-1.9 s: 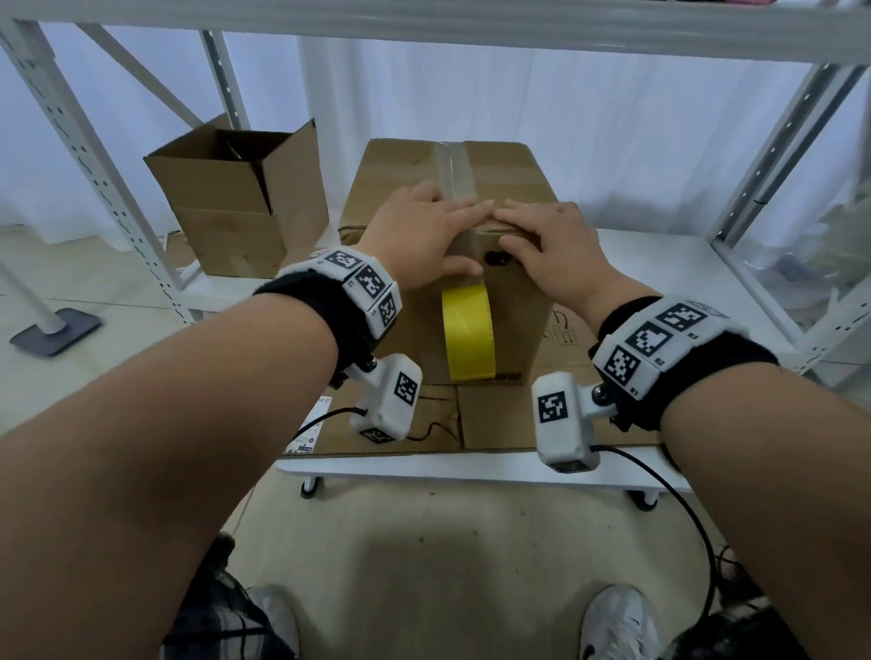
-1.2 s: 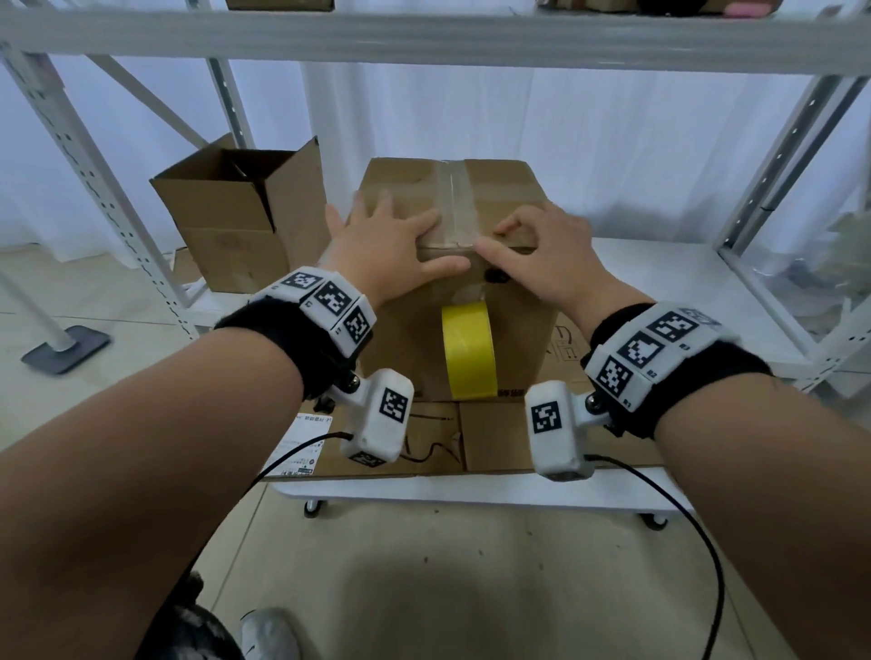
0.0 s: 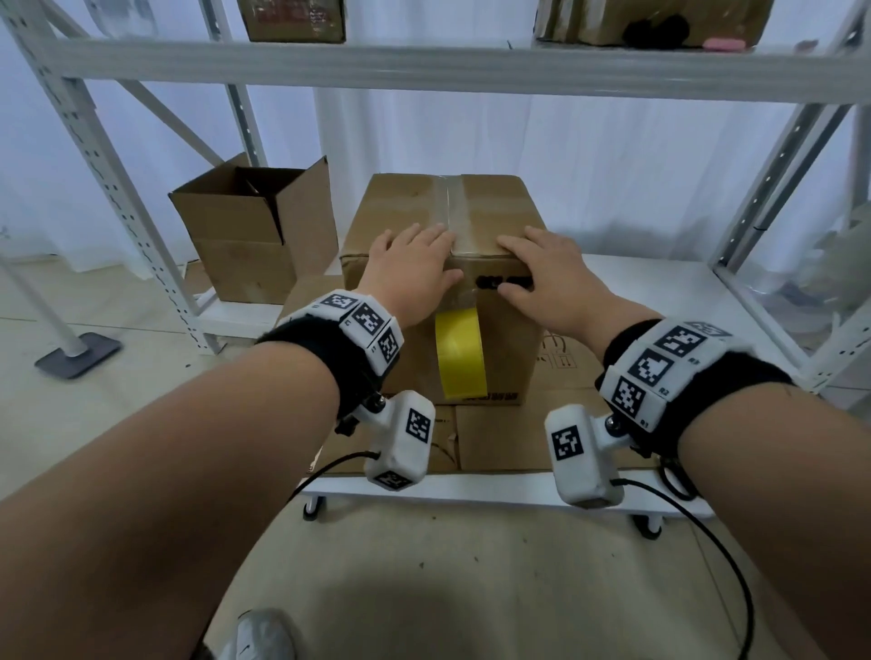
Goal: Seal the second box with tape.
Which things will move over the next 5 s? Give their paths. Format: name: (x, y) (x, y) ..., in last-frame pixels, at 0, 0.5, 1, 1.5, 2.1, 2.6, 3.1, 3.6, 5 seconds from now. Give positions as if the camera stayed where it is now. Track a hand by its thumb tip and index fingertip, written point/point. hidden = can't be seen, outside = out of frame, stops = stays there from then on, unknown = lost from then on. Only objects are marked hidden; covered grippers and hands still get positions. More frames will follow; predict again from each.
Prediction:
large printed cardboard box: (445, 279) (451, 307) (451, 307) (451, 307) (451, 307) (444, 275) (450, 287) (450, 287) (440, 283)
yellow tape roll: (460, 352) (460, 352) (460, 352) (460, 352) (460, 352) (460, 352) (462, 357) (461, 359) (435, 354)
black-handled scissors: (674, 476) (674, 476) (670, 454) (665, 366) (493, 213) (470, 234) (477, 237) (477, 237) (468, 241)
left hand: (458, 264)/(455, 229) (601, 342)/(617, 317) (572, 415)/(582, 399) (604, 366)/(613, 345) (426, 269)/(420, 225) (452, 271)/(441, 234) (447, 283)/(444, 237) (463, 280)/(459, 236) (419, 270)/(429, 231)
right hand: (500, 284)/(500, 234) (615, 358)/(630, 324) (680, 463)/(677, 463) (672, 382)/(683, 345) (531, 252)/(520, 208) (468, 251)/(478, 236) (453, 293)/(473, 320) (461, 302)/(467, 322) (491, 245)/(505, 251)

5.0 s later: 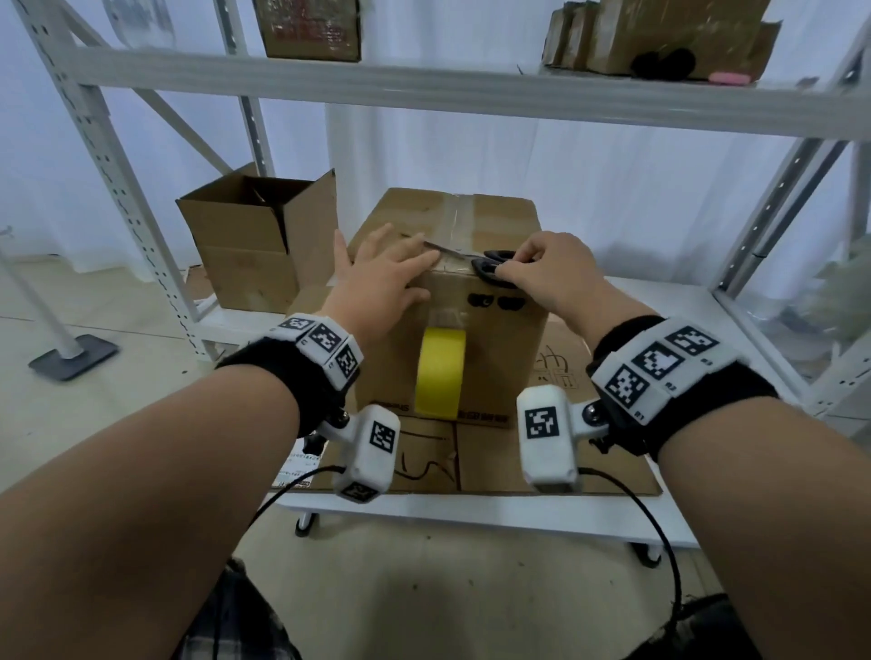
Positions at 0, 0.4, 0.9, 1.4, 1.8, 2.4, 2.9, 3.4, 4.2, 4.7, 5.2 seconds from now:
large printed cardboard box: (446, 299) (428, 294) stops
yellow tape roll: (440, 372) (440, 372) (393, 354) (399, 357) (397, 359) (395, 360) (392, 358) (390, 361) (388, 361) (374, 389) (437, 423)
black-handled scissors: (476, 260) (450, 261) (453, 302) (496, 350) (492, 335) (509, 348) (516, 358) (484, 333) (469, 333) (456, 336) (568, 397)
left hand: (426, 286)/(437, 248) (405, 279)/(401, 244) (425, 342)/(393, 288) (426, 336)/(386, 288) (422, 331)/(393, 284) (427, 335)/(401, 294) (422, 334)/(395, 293) (424, 342)/(398, 296) (416, 336)/(369, 282) (412, 361)/(362, 296) (496, 410)/(470, 360)
right hand: (500, 264)/(514, 271) (473, 268)/(480, 235) (461, 325)/(456, 308) (475, 363)/(496, 364) (460, 348)/(511, 349) (499, 364)/(513, 363) (506, 384)/(521, 373) (462, 359)/(483, 349) (449, 352)/(470, 346) (436, 358)/(454, 347) (556, 423)/(579, 405)

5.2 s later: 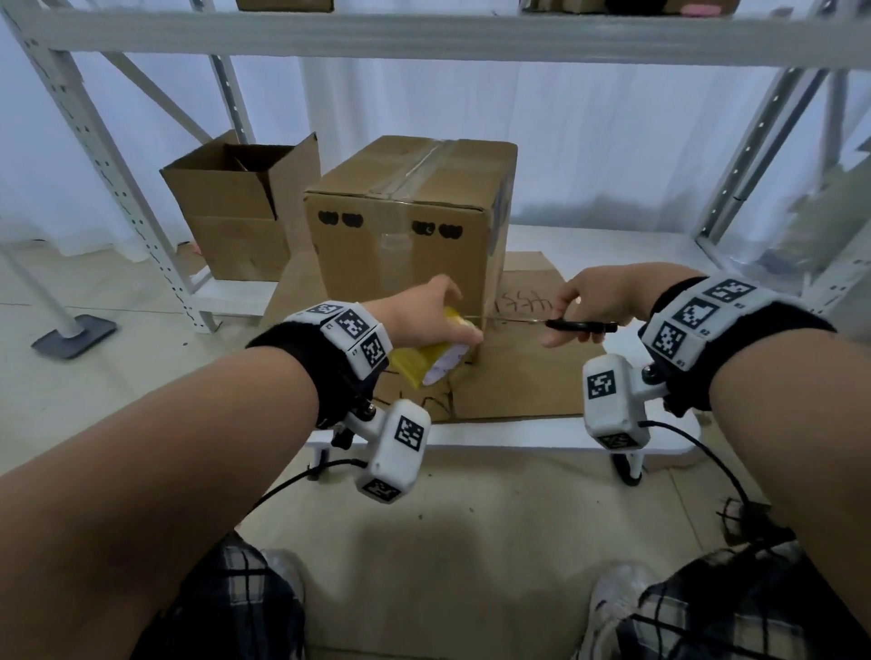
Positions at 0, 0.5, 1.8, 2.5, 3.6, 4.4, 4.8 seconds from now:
large printed cardboard box: (411, 238) (411, 238) (412, 238) (426, 247) stops
yellow tape roll: (431, 354) (573, 324) hidden (540, 349) stops
black-handled scissors: (550, 324) (621, 326) hidden hidden hidden hidden hidden
left hand: (484, 337)/(459, 297) (562, 333)/(571, 312) (357, 195)/(337, 169) (407, 217)/(374, 199) (412, 234)/(394, 203) (436, 197)/(440, 192) (447, 232)/(430, 186)
right hand: (539, 346)/(561, 331) (617, 340)/(645, 351) (444, 187)/(453, 183) (468, 173)/(468, 228) (410, 254)/(409, 214) (450, 198)/(440, 206) (460, 196)/(462, 204)

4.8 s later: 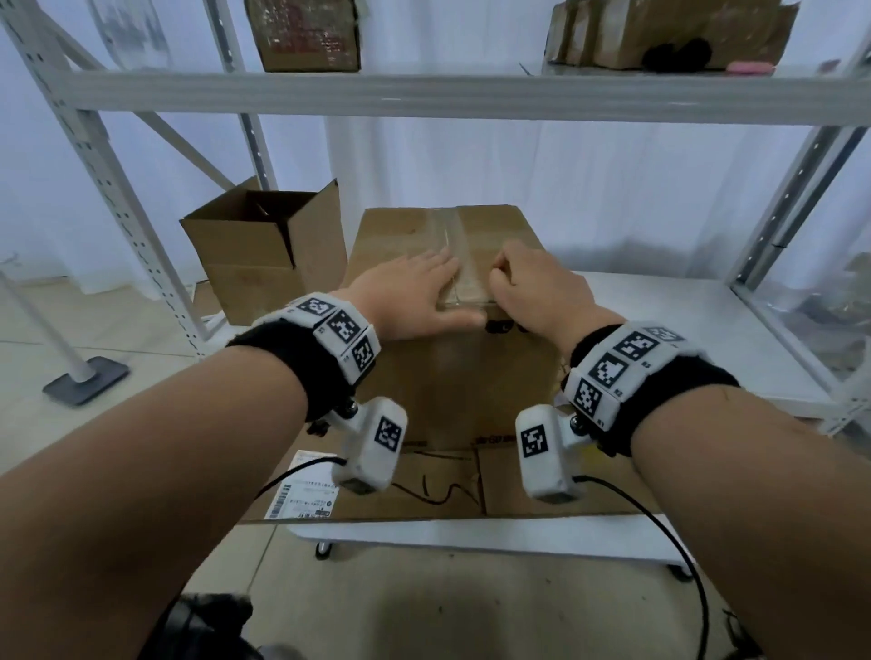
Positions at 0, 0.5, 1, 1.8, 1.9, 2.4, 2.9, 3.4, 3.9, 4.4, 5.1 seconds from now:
large printed cardboard box: (453, 327) (445, 325) (422, 321) (428, 345) (425, 341) (416, 344) (413, 344) (413, 333) (422, 337) (424, 346) (417, 257)
left hand: (479, 311)/(458, 254) (420, 286)/(393, 263) (449, 318)/(420, 345) (380, 294)/(358, 266) (407, 289)/(409, 259) (342, 276)/(345, 267) (312, 276)/(323, 270) (314, 258)/(311, 288) (343, 257)/(317, 272) (312, 265)/(307, 285) (338, 237)/(263, 222)
right hand: (493, 269)/(494, 275) (474, 281)/(555, 250) (472, 259)/(518, 235) (470, 263)/(475, 262) (443, 270)/(440, 252) (431, 278)/(436, 263) (440, 278)/(451, 303) (334, 271)/(323, 265) (365, 263)/(390, 260) (436, 270)/(466, 238) (488, 233)/(538, 235)

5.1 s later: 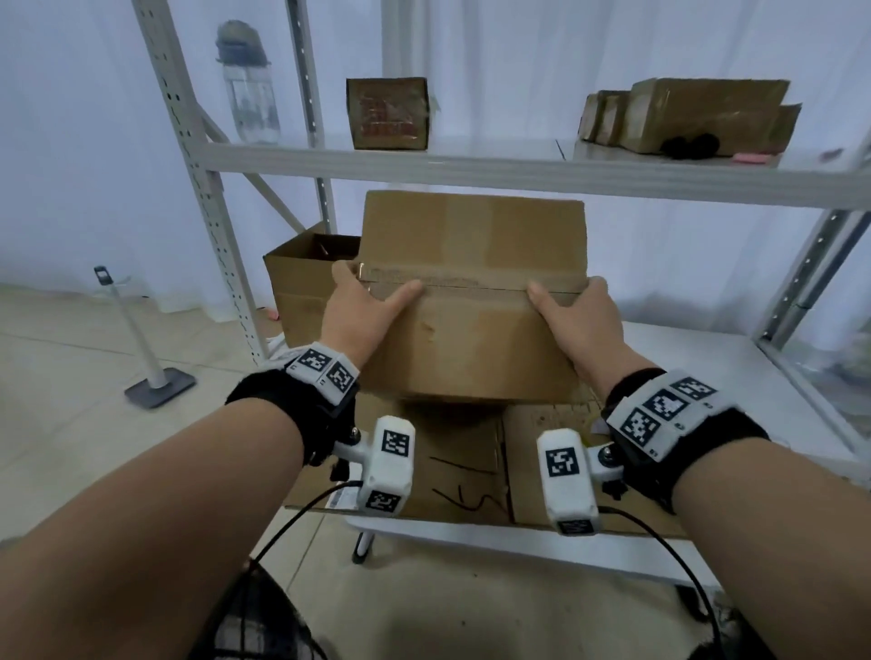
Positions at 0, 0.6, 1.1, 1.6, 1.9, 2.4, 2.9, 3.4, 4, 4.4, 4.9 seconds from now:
large printed cardboard box: (472, 297) (465, 346) (452, 350) (445, 288) (451, 318) (459, 352) (469, 347) (457, 348) (455, 336) (454, 323) (442, 339)
left hand: (417, 279)/(360, 265) (406, 353)/(372, 326) (375, 296)/(364, 320) (368, 314)/(356, 311) (389, 321)/(357, 327) (381, 285)/(376, 294) (441, 294)/(432, 308) (493, 341)/(507, 319) (522, 305)/(516, 305) (513, 279)/(490, 278) (525, 253)/(501, 251)
right hand: (528, 282)/(566, 285) (513, 361)/(546, 343) (511, 308)/(536, 320) (486, 338)/(518, 335) (495, 338)/(533, 317) (520, 324)/(564, 289) (482, 303)/(525, 281) (515, 314)/(551, 267) (559, 303)/(554, 294) (566, 253)/(588, 217) (560, 233)/(550, 234)

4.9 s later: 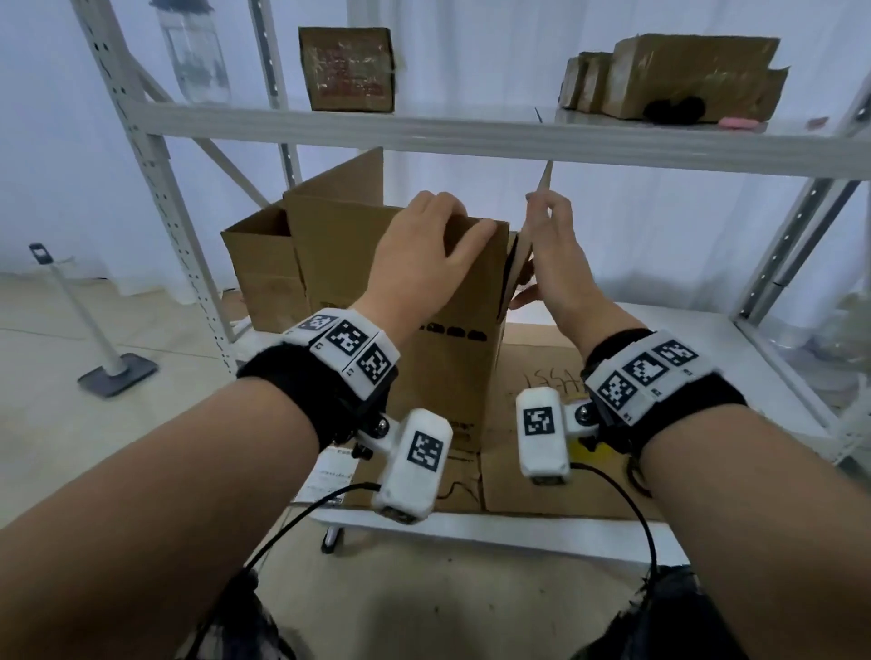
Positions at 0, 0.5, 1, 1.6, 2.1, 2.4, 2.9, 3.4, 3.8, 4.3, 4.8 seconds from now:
large printed cardboard box: (401, 320) (419, 322) (402, 326) (391, 329) (393, 315) (421, 317) (407, 335) (409, 342) (420, 333) (412, 325) (380, 280)
left hand: (491, 221)/(466, 219) (359, 233)/(327, 233) (409, 303)/(348, 264) (372, 315)/(322, 268) (335, 232)/(330, 220) (374, 220)/(353, 236) (301, 198)/(283, 241) (355, 270)/(309, 221) (312, 217)/(296, 194) (324, 231)/(296, 192) (304, 201)/(284, 177)
right hand: (531, 198)/(522, 201) (531, 248)/(516, 215) (447, 329)/(455, 309) (415, 293)/(420, 285) (427, 267)/(436, 264) (540, 206)/(529, 213) (498, 185)/(514, 251) (495, 196)/(524, 260) (520, 232)/(541, 236) (492, 234)/(514, 208) (440, 210)/(457, 195)

